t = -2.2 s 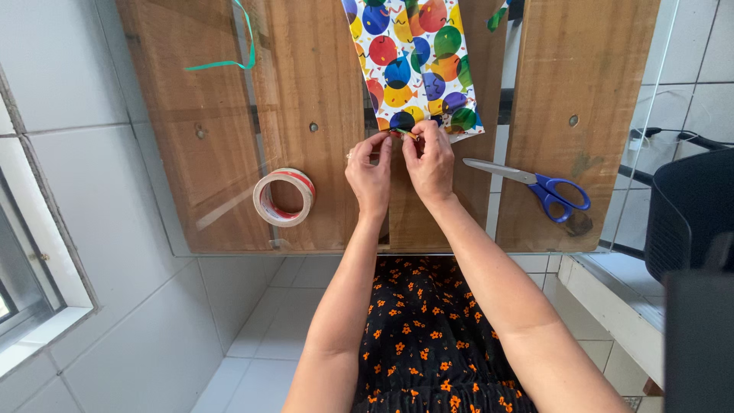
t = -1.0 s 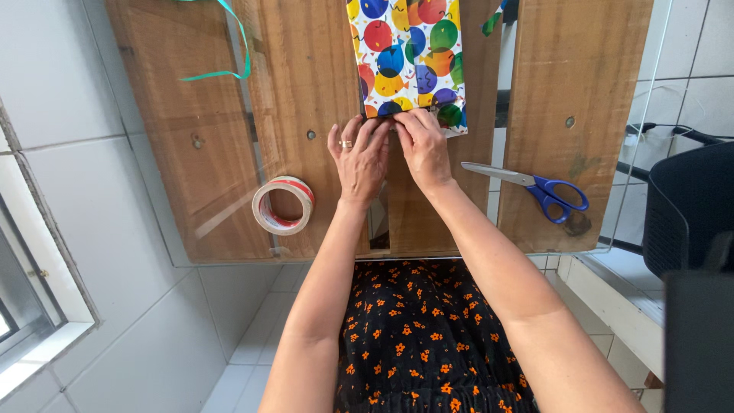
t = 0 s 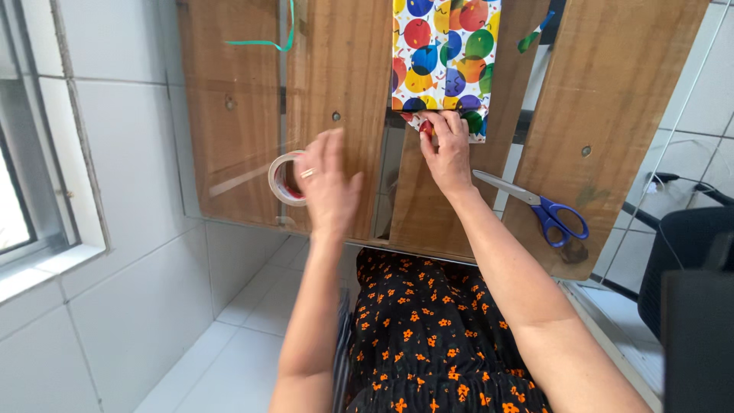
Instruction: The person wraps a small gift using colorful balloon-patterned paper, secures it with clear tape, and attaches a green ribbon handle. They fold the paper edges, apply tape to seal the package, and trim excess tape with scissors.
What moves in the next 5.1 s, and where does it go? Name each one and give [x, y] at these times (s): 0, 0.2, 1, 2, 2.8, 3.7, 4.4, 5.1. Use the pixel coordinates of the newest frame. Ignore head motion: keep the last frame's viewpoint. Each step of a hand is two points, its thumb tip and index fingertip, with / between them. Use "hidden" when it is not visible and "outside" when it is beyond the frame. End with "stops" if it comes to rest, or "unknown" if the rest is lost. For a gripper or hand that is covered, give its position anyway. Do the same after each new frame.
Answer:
gift wrapped in balloon-patterned paper: [444, 48] [434, 48] [484, 99] stops
roll of clear tape: [291, 178] [293, 177] [370, 249] [443, 354] [428, 317] [424, 307] [428, 307] [431, 312]
blue-handled scissors: [538, 202] [538, 202] [538, 202] [538, 202] [538, 202] [538, 202] [514, 268] [482, 280]
left hand: [358, 180]/[338, 135] [322, 204]/[309, 160] [380, 264]/[378, 234] [466, 382]/[426, 330] [438, 298]/[424, 278] [423, 278]/[423, 276] stops
right hand: [423, 134]/[423, 113] [417, 139]/[418, 118] [382, 250]/[376, 225] [468, 309]/[473, 308] [437, 263]/[444, 259] [535, 236]/[543, 227] [531, 306]/[547, 286] [492, 311]/[509, 295]

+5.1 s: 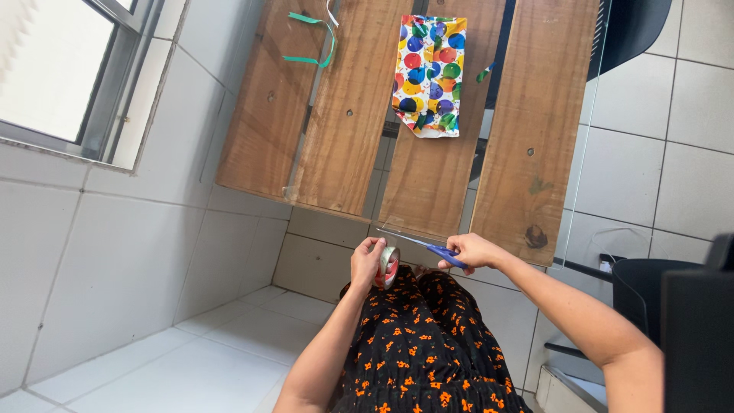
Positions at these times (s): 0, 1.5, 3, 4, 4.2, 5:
gift wrapped in balloon-patterned paper: [430, 73] [430, 73] [430, 73] outside outside outside
roll of clear tape: [388, 267] [367, 239] [331, 149] [322, 153] stops
blue-handled scissors: [431, 247] [474, 172] stops
piece of clear tape: hidden [372, 212] [393, 227] [426, 100] [422, 100] [417, 95]
left hand: [382, 239]/[385, 243] [372, 230]/[366, 219] [343, 161]/[340, 141] [400, 114]/[407, 99] stops
right hand: [438, 266]/[453, 260] [377, 221]/[374, 217] [398, 227]/[397, 230] [419, 123]/[432, 84] [416, 123]/[424, 85] [419, 112]/[422, 86]

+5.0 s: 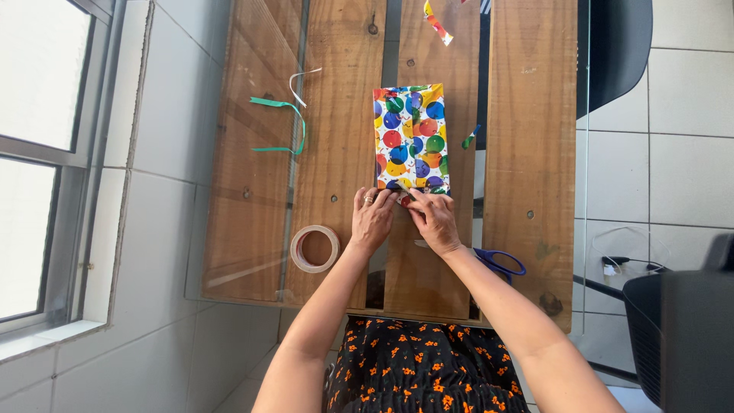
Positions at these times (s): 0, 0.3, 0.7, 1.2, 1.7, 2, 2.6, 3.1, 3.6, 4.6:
piece of clear tape: [406, 195] [419, 203] [410, 202] [400, 194] [395, 193] hidden hidden hidden hidden hidden
left hand: [391, 210]/[396, 192] [395, 202]/[393, 190] [395, 202]/[394, 192] [407, 212]/[402, 196] [409, 215]/[403, 194] [410, 214]/[403, 196] [402, 210]/[401, 199] [387, 190]/[390, 184] [383, 190]/[390, 179] [381, 197]/[386, 190]
right hand: [410, 209]/[411, 190] [418, 205]/[423, 198] [410, 203]/[413, 198] [400, 196]/[407, 190] [398, 192]/[403, 186] [397, 190]/[403, 178] [395, 188]/[405, 173] [397, 187]/[406, 172] [402, 185]/[397, 179] [407, 198]/[399, 187]

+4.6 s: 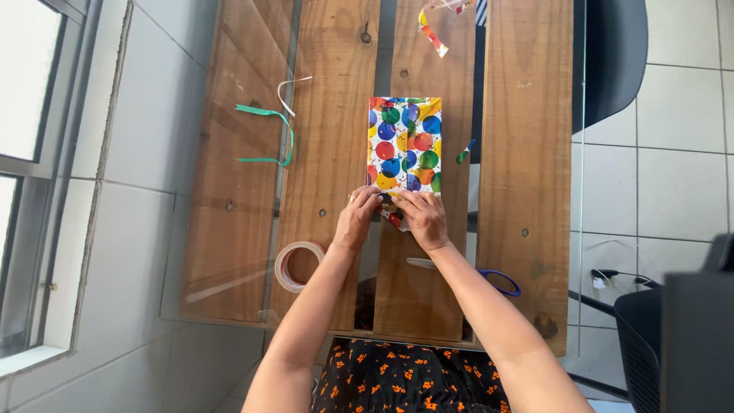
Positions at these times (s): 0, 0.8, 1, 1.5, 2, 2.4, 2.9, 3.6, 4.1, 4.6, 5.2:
roll of clear tape: [299, 266] [312, 260] [321, 263] [326, 273] [345, 285] [360, 283] [336, 300] stops
blue-handled scissors: [474, 272] [474, 272] [474, 272] [474, 272] [474, 272] [474, 272] [474, 272] [474, 272] [472, 283] [439, 299] [404, 307]
left hand: [376, 208]/[381, 201] [321, 287]/[312, 231] [329, 286]/[312, 232] [340, 293]/[320, 241] [356, 296]/[336, 257] [365, 297]/[355, 292] [344, 287]/[326, 272] [355, 270]/[348, 274] stops
right hand: [403, 209]/[395, 198] [339, 276]/[330, 238] [335, 281]/[326, 243] [341, 287]/[336, 268] [359, 272]/[355, 266] [369, 260]/[372, 258] [366, 260]/[371, 259] [370, 252]/[378, 242] [485, 290]/[492, 277] [454, 324]/[454, 319] [405, 311]/[415, 316]

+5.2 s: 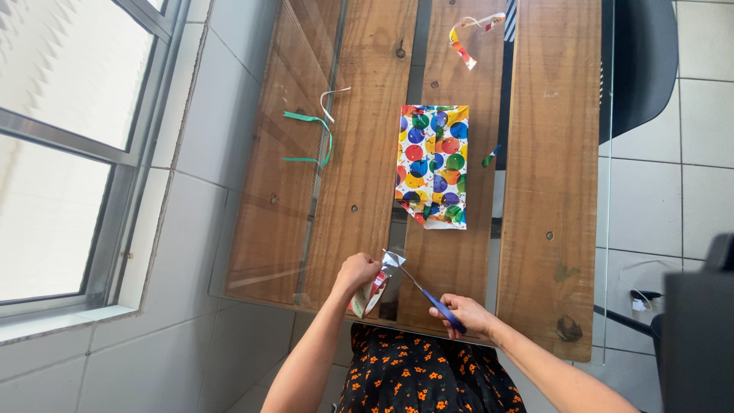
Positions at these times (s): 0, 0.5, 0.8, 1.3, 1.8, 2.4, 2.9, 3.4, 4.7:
roll of clear tape: [369, 294] [365, 294] [369, 292] [377, 290] [377, 293] [377, 289] [376, 279] [342, 259] [319, 243]
blue-handled scissors: [432, 299] [452, 270] [548, 247] stops
piece of clear tape: hidden [395, 258] [395, 258] [395, 258] [391, 260] [390, 256] [389, 258] [394, 255] [427, 260]
left hand: [380, 264]/[377, 268] [373, 261]/[371, 263] [374, 256]/[374, 259] [381, 255]/[385, 260] [384, 261]/[383, 260] [383, 269]/[382, 266] [382, 275]/[374, 249] [347, 273]/[346, 253] [407, 228]/[414, 214]
right hand: [432, 308]/[442, 315] [467, 298]/[465, 290] [550, 278]/[560, 268] [529, 267]/[538, 252] [398, 255]/[394, 246] [395, 254]/[392, 248] [393, 257]/[396, 254] [409, 238]/[408, 233] [427, 261]/[427, 257]

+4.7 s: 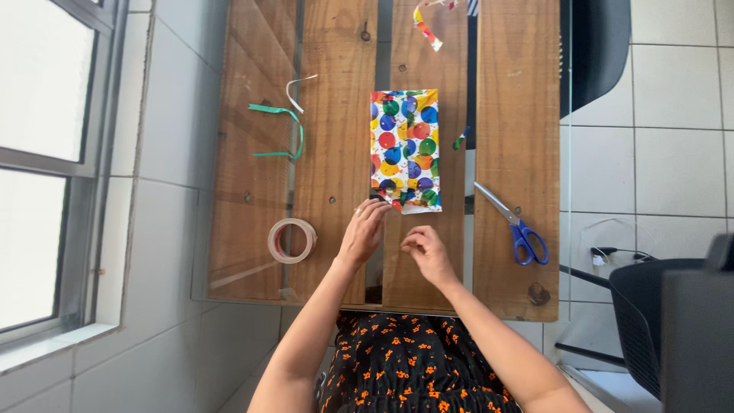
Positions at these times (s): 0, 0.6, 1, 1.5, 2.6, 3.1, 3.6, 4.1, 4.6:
piece of clear tape: [404, 248] [454, 174] [453, 177] [454, 162] [431, 178] [429, 173] [429, 171] [443, 180] [440, 188]
left hand: [381, 218]/[387, 204] [418, 207]/[427, 190] [425, 206]/[432, 189] [443, 198]/[434, 189] [431, 198]/[426, 196] [427, 195]/[422, 194] [425, 209]/[432, 194] stops
right hand: [404, 248]/[404, 245] [448, 195]/[466, 171] [450, 202]/[463, 176] [453, 191]/[461, 165] [441, 192]/[436, 174] [438, 193]/[435, 170] [435, 192]/[434, 168] [448, 188]/[451, 178] [444, 190]/[449, 184]

